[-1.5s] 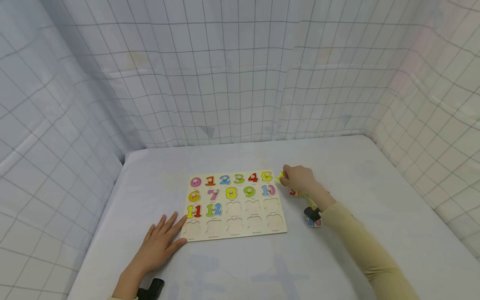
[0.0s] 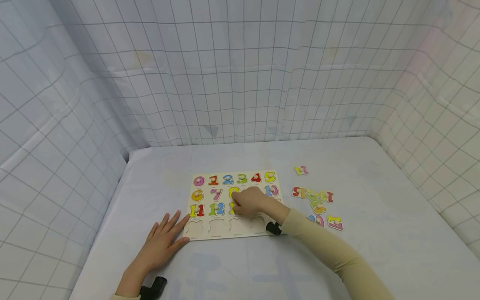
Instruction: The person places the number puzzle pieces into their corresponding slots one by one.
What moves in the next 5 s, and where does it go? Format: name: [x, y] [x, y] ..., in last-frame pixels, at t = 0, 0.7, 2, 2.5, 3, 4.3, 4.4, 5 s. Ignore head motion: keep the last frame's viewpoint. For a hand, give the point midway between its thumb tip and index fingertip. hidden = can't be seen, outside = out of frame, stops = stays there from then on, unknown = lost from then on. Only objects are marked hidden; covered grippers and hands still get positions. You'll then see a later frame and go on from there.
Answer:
number 14 puzzle piece: [301, 171] [301, 171] [292, 166] [263, 188] [254, 204] stops
right hand: [230, 207] [251, 180] [285, 169] [260, 189] [250, 204] [257, 201] [264, 196] [289, 192]

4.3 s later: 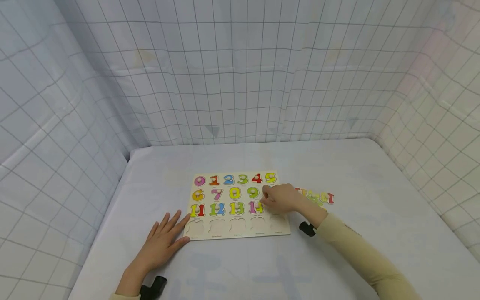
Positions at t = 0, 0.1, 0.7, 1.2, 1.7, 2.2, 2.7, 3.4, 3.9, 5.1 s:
number 15 puzzle piece: [301, 191] [300, 191] [299, 192] [297, 191] [285, 197] [274, 206] stops
number 16 puzzle piece: [320, 209] [320, 209] [320, 209] [320, 209] [320, 209] [320, 209] [320, 209] [320, 209] hidden [299, 199]
right hand: [257, 201] [265, 196] [290, 193] [291, 191] [280, 196] [269, 204] [265, 202] [266, 205] [291, 192] [296, 201]

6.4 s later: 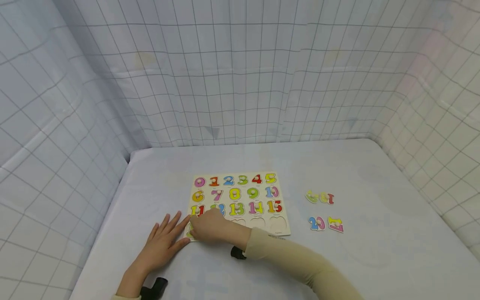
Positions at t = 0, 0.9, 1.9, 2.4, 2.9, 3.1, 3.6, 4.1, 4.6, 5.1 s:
number 17 puzzle piece: [336, 224] [336, 224] [336, 224] [335, 224] [333, 224] [333, 222] [320, 206] [270, 204] [222, 221] [214, 227]
right hand: [186, 228] [185, 228] [223, 217] [299, 212] [330, 224] [329, 227] [316, 210] [266, 206] [219, 220] [210, 227]

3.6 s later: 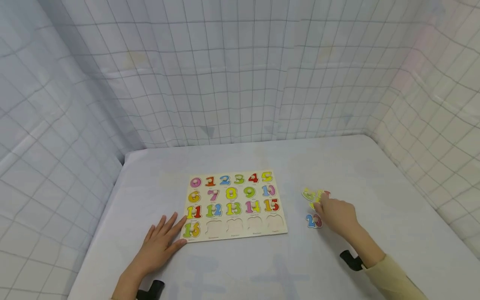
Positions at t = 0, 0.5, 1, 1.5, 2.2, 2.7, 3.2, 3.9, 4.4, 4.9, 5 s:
number 17 puzzle piece: [317, 203] [266, 203] [218, 222] [211, 228] stops
number 18 puzzle piece: [325, 194] [325, 194] [325, 194] [325, 194] [325, 194] [325, 194] [323, 194] [321, 194] [324, 195] [294, 199] [289, 201]
right hand: [313, 208] [262, 205] [215, 220] [206, 228] [207, 228] [220, 221] [301, 185] [315, 194] [319, 194] [290, 200] [285, 202]

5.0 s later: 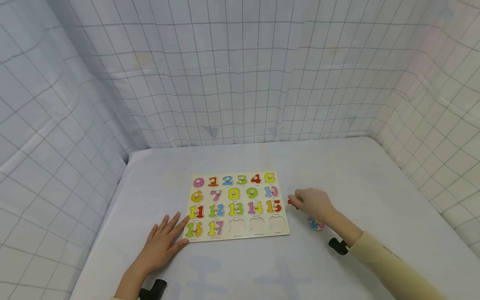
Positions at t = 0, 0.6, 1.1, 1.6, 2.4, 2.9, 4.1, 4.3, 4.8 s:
number 18 puzzle piece: [292, 203] [249, 224] [237, 227] stops
right hand: [287, 203] [245, 219] [232, 222] [229, 225] [229, 228] [230, 229] [303, 197] stops

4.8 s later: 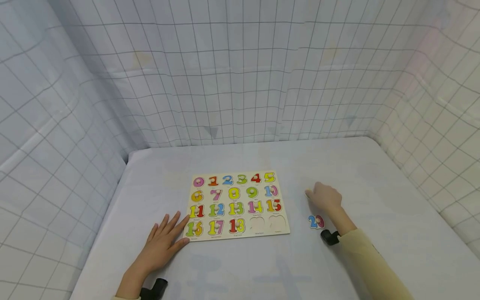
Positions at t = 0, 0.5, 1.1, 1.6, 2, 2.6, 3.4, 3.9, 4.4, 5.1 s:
number 19 puzzle piece: [307, 193] [304, 192] [265, 214] [257, 223] stops
number 20 puzzle piece: [317, 222] [317, 222] [317, 222] [317, 222] [317, 222] [317, 222] [317, 222] [315, 222] [314, 220] [280, 222]
right hand: [304, 195] [298, 194] [259, 215] [252, 223] [249, 225] [250, 225] [296, 212] [309, 222] [307, 220] [274, 222]

